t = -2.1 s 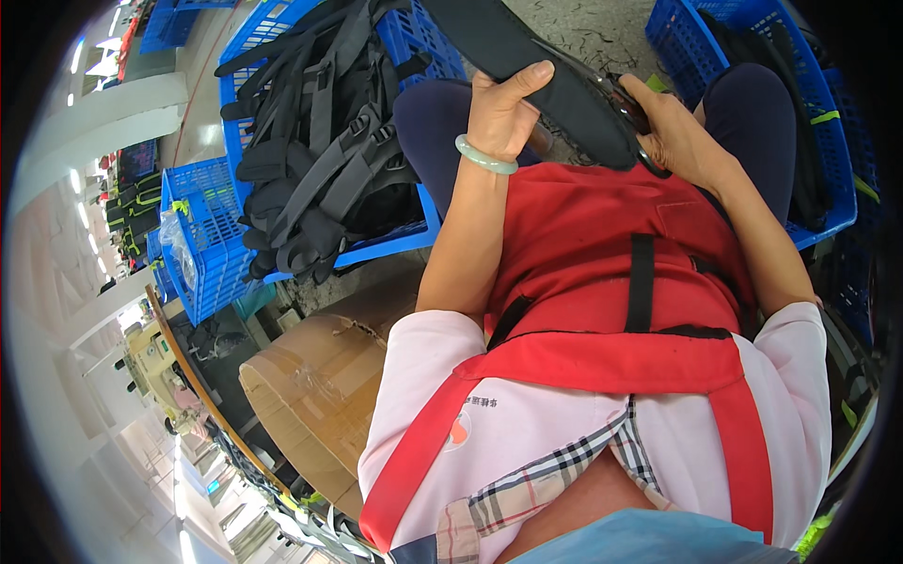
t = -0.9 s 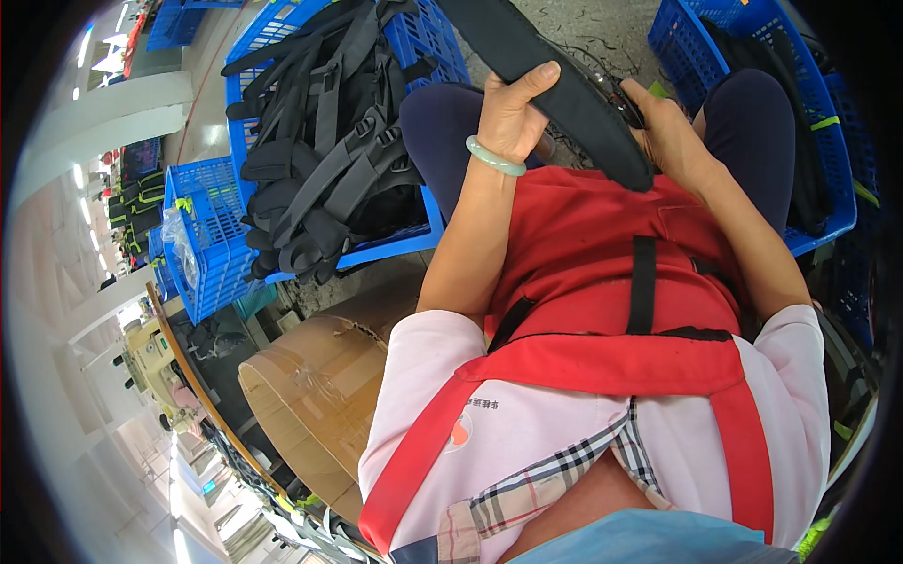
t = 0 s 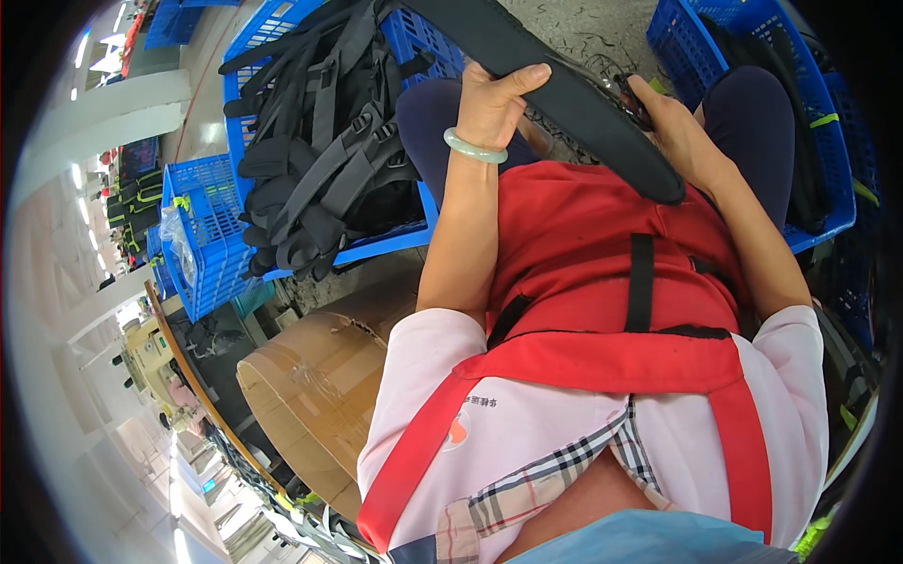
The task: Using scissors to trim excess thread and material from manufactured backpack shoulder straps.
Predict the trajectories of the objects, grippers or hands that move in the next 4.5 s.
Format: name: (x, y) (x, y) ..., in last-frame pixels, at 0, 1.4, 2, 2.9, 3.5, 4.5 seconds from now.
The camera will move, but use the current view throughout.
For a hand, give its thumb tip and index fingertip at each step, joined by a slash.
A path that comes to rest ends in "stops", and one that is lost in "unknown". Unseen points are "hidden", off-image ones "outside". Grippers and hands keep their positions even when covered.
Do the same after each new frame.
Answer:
black-handled metal scissors: (619, 94) (621, 99) (617, 101) (606, 84) (630, 64) hidden
black padded shoulder strap: (519, 56) (528, 71) (542, 79) (553, 74) (572, 85) hidden
left hand: (543, 73)/(529, 51) (522, 59)/(515, 48) (541, 67)/(530, 51) (554, 68)/(543, 53) (535, 62)/(538, 60) (568, 73)/(569, 60)
right hand: (624, 125)/(631, 99) (622, 126)/(631, 105) (616, 126)/(626, 103) (609, 113)/(618, 93) (627, 102)/(640, 101) (761, 68)/(754, 53)

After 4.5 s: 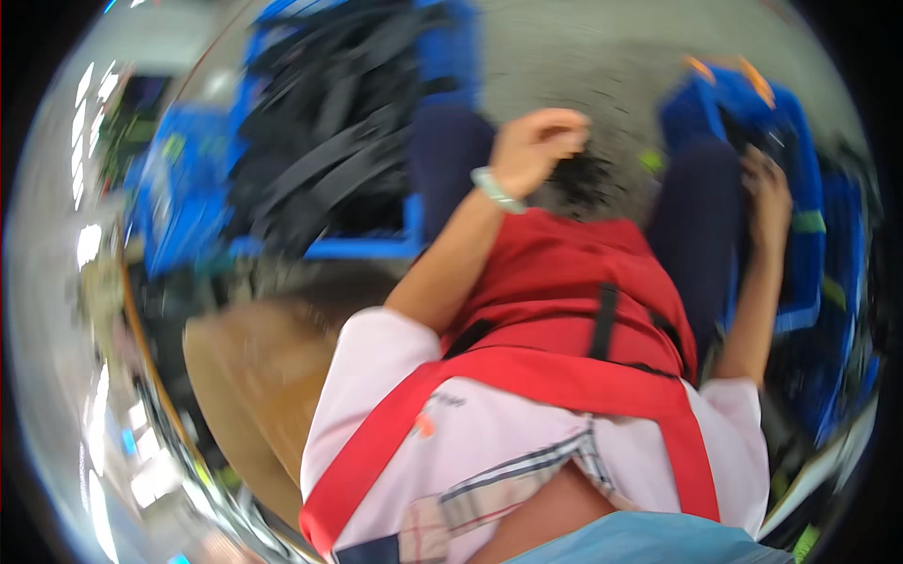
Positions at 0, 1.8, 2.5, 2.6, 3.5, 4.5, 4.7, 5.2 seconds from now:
black-handled metal scissors: hidden (603, 108) (619, 96) (612, 96) (616, 163) (606, 161) (602, 156) (597, 152)
black padded shoulder strap: hidden (511, 60) (486, 46) (482, 46) (490, 65) stops
left hand: (579, 139)/(584, 127) (546, 121)/(549, 100) (558, 116)/(555, 100) (561, 124)/(557, 107) (544, 130)/(545, 110) (562, 145)/(558, 127) (566, 146)/(562, 128) (549, 121)/(546, 108)
right hand: (759, 172)/(757, 157) (581, 146)/(592, 136) (585, 124)/(596, 120) (584, 123)/(594, 120) (610, 216)/(623, 178) (593, 202)/(612, 179) (591, 199)/(609, 172) (584, 197)/(602, 170)

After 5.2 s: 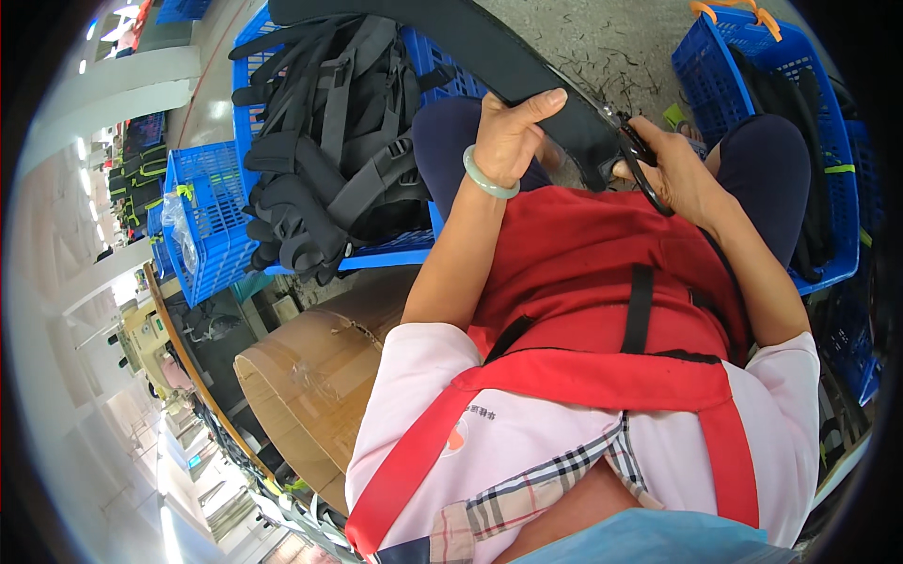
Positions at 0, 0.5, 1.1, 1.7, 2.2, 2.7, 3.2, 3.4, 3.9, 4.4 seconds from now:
black padded shoulder strap: (473, 39) (473, 36) (469, 29) (469, 35) (469, 49) (478, 47) (470, 48) (482, 56) stops
left hand: (557, 97)/(551, 83) (558, 95)/(548, 82) (547, 86)/(537, 74) (550, 88)/(539, 76) (556, 97)/(547, 86) (549, 93)/(539, 81) (536, 91)/(529, 79) (519, 86)/(521, 73) (523, 87)/(521, 73) (532, 92)/(527, 79)
right hand: (611, 176)/(625, 140) (614, 163)/(635, 147) (609, 156)/(629, 145) (609, 156)/(623, 141) (605, 157)/(619, 135) (616, 168)/(633, 139) (622, 179)/(634, 142) (634, 181)/(642, 149) (630, 189)/(626, 148) (628, 178)/(626, 142)

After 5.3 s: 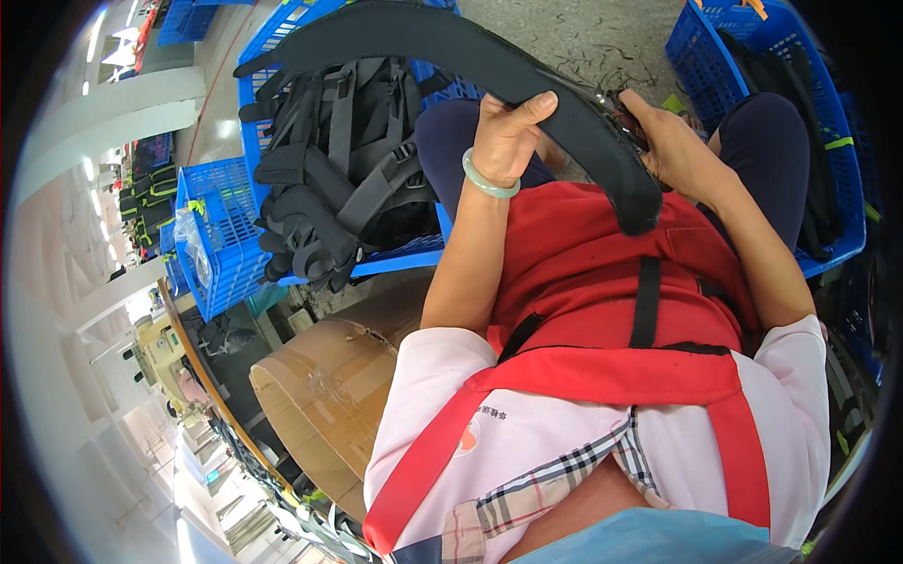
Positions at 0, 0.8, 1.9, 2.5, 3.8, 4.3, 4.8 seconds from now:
black-handled metal scissors: (611, 109) (608, 105) (603, 105) (600, 103) (598, 106) (629, 90) (625, 124)
left hand: (547, 102)/(540, 82) (545, 91)/(534, 76) (525, 85)/(512, 72) (536, 90)/(523, 75) (534, 87)/(528, 77) (535, 90)/(525, 75) (542, 92)/(528, 78)
right hand: (619, 143)/(628, 119) (608, 142)/(618, 116) (621, 156)/(616, 107) (614, 148)/(614, 111) (602, 139)/(606, 113) (618, 132)/(630, 118) (615, 161)/(634, 138)

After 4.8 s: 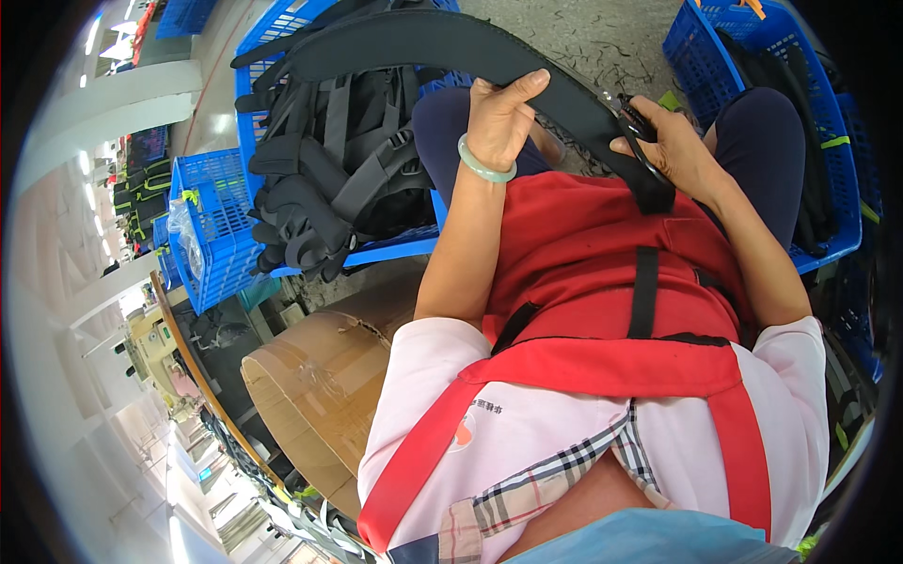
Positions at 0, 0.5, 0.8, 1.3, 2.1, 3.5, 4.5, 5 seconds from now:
black-handled metal scissors: (621, 111) (616, 111) (613, 103) (613, 88) (606, 96) (599, 74) (633, 38) (666, 69)
black padded shoulder strap: (483, 51) (481, 49) (483, 40) (486, 47) (489, 51) (474, 49) (614, 117) (592, 107)
left hand: (538, 78)/(525, 64) (543, 78)/(527, 63) (555, 82)/(540, 67) (529, 62)/(520, 52) (538, 71)/(528, 59) (519, 56)/(507, 44) (603, 67)/(597, 53) (566, 54)/(556, 43)
right hand: (611, 147)/(630, 127) (606, 144)/(627, 137) (605, 140)/(623, 135) (611, 143)/(621, 111) (599, 132)/(616, 117) (592, 114)/(616, 96) (608, 54)/(617, 73) (677, 132)/(695, 83)

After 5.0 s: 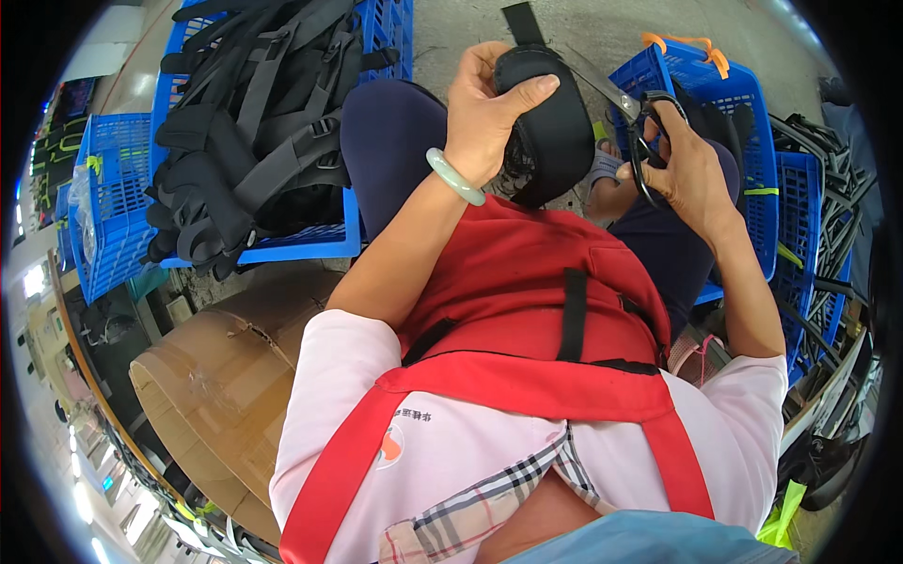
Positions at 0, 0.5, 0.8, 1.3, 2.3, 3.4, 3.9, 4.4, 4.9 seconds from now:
black-handled metal scissors: (631, 109) (646, 98) (640, 113) (623, 125) (657, 144) (664, 139) (646, 129) (633, 102) (711, 78)
black padded shoulder strap: (550, 130) (556, 133) (545, 143) (546, 153) (562, 180) (570, 197) (568, 203) (543, 153) (624, 91)
left hand: (542, 72)/(533, 59) (544, 80)/(534, 68) (553, 87)/(556, 65) (551, 96)/(560, 87) (587, 134)/(597, 121) (604, 164)/(613, 154) (609, 174)/(613, 168) (556, 108)/(568, 99) (518, 77)/(495, 53)
right hand: (625, 169)/(654, 127) (631, 159)/(663, 119) (629, 175)/(662, 128) (616, 182)/(643, 133) (655, 195)/(678, 156) (677, 190)/(691, 137) (681, 162)/(682, 109) (631, 144)/(653, 122) (658, 75)/(671, 66)

